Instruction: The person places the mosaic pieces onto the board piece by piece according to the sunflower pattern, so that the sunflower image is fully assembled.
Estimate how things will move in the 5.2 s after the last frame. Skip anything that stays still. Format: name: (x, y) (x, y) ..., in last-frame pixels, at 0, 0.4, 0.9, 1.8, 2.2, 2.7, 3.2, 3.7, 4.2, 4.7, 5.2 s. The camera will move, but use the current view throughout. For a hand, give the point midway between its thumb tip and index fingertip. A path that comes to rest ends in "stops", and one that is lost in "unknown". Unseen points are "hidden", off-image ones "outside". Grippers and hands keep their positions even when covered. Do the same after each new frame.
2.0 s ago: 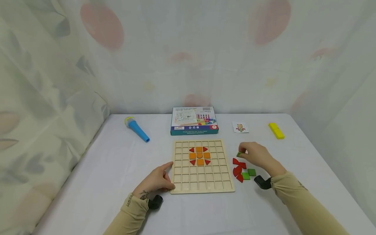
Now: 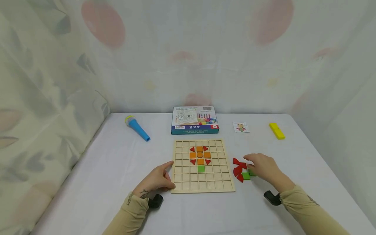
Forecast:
green square tile: (251, 173) (252, 173) (251, 171) (202, 177) stops
green square tile: (246, 176) (246, 176) (246, 176) (246, 176) (246, 176) (246, 176) (245, 176) (247, 178) (213, 172) (202, 185) (202, 185)
right hand: (242, 164) (250, 175) (246, 173) (197, 177) (196, 177) (223, 163) (242, 178) (243, 181) (209, 174) (198, 186) (198, 186)

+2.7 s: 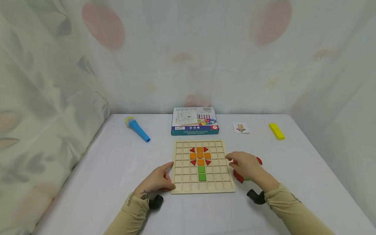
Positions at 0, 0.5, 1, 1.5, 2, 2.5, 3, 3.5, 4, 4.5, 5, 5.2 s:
green square tile: (246, 176) (246, 176) (247, 178) (214, 172) (203, 186) stops
red quarter-circle tile: (236, 162) (236, 162) (236, 162) (236, 162) (236, 162) (236, 162) (236, 162) (235, 161) (235, 160) (234, 159) (214, 160) (209, 166)
right hand: (223, 164) (243, 178) (244, 181) (210, 175) (198, 187) (199, 187) (199, 184) (225, 155) (231, 164) (230, 163) (210, 162) (205, 166)

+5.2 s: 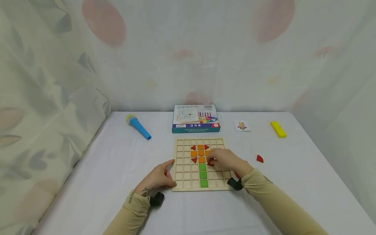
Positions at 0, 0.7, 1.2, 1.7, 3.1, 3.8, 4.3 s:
red quarter-circle tile: (260, 159) (260, 159) (260, 159) (260, 159) (246, 155) (217, 167) (217, 167)
right hand: (206, 164) (204, 169) (204, 170) (217, 166) (243, 158) (214, 166) (212, 167)

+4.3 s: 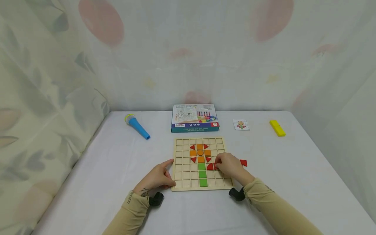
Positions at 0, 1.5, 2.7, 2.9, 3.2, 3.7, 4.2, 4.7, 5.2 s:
red quarter-circle tile: (244, 163) (244, 157) (210, 173) stops
right hand: (211, 167) (241, 162) (205, 172) (204, 173) (204, 172) (205, 174) (207, 169) (234, 160) (237, 170)

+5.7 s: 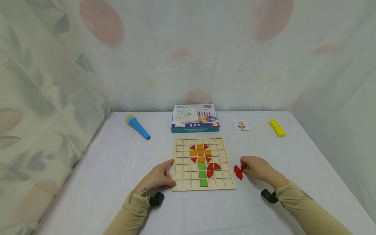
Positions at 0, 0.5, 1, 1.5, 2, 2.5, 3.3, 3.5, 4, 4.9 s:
red quarter-circle tile: (243, 167) (224, 153) (194, 162) (194, 167) stops
red quarter-circle tile: (237, 169) (237, 169) (237, 169) (237, 169) (237, 169) (237, 169) (237, 169) (236, 168) (238, 169) (190, 160)
right hand: (240, 171) (217, 154) (189, 163) (187, 168) (187, 169) (206, 151) (231, 168) (232, 169) (235, 170) (187, 161)

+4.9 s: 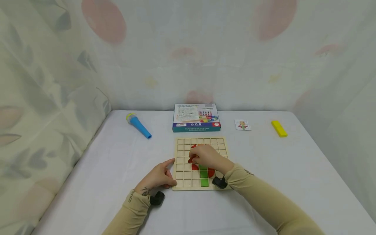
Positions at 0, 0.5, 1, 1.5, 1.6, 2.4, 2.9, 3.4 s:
red quarter-circle tile: (191, 160) (188, 167) stops
red quarter-circle tile: (241, 175) (241, 175) (241, 175) (241, 175) (241, 175) (243, 175) (222, 160) (197, 170)
right hand: (187, 161) (183, 168) (185, 165) (218, 156) (224, 160) (239, 181) (218, 164) (194, 169)

